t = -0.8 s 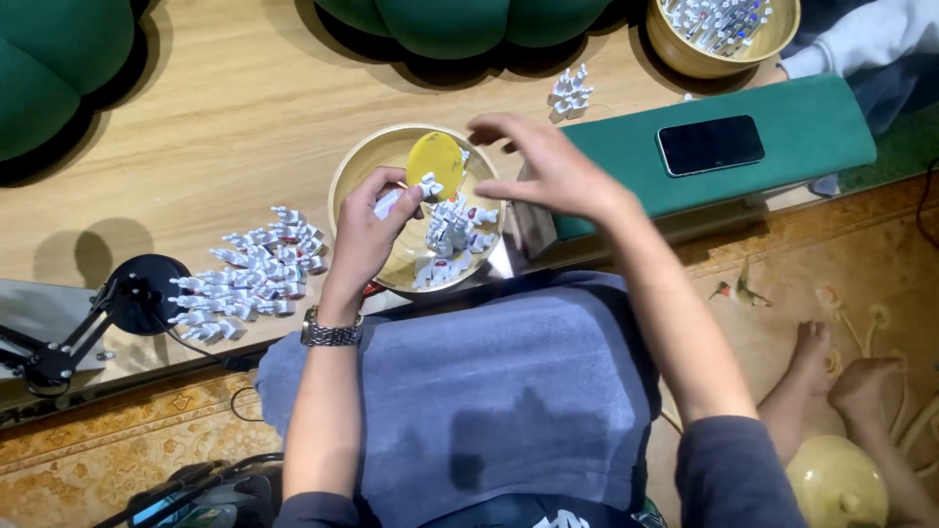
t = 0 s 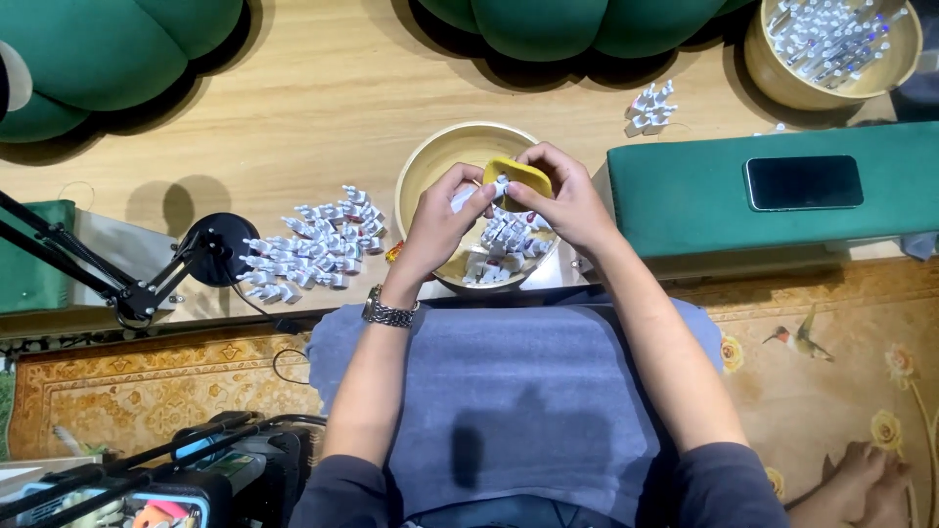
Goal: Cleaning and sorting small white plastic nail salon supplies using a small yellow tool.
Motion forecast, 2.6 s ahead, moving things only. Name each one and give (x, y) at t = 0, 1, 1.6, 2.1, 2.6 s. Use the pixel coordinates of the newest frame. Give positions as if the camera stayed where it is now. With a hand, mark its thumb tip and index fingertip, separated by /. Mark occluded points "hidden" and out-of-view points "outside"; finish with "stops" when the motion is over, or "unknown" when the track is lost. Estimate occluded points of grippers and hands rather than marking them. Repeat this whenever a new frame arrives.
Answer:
round yellow cleaning pad: (518, 177) (499, 187) (517, 186) (488, 198) (504, 205)
white plastic nail stand with purple heart: (478, 194) (477, 206) (469, 172) (484, 176) (445, 160)
left hand: (494, 188)/(494, 186) (460, 170)/(484, 175) (443, 166)/(465, 155) (455, 173)/(485, 161) (422, 165)/(445, 141)
right hand: (504, 188)/(511, 167) (498, 190)/(487, 184) (509, 171)/(495, 173) (485, 196)/(478, 189) (504, 193)/(493, 191)

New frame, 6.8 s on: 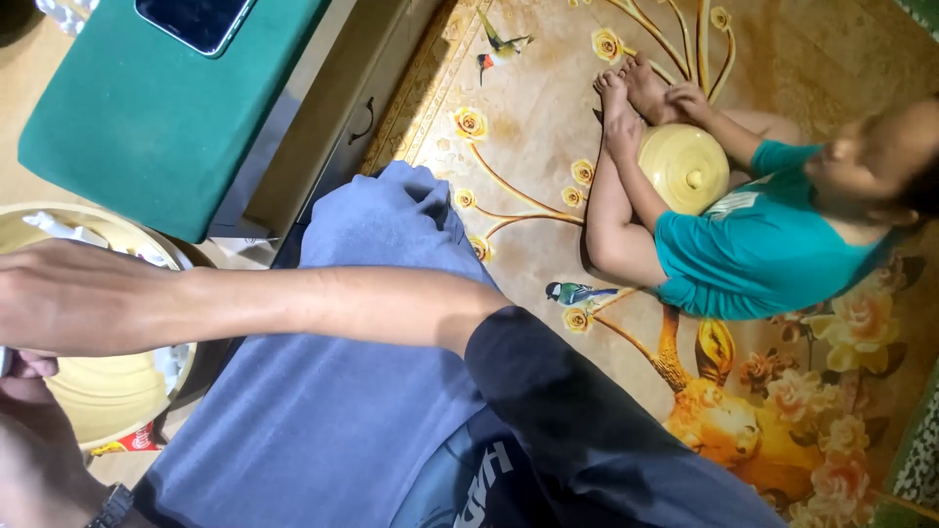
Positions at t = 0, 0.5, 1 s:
right hand: (48, 347)/(49, 344) (1, 370)/(13, 352) outside

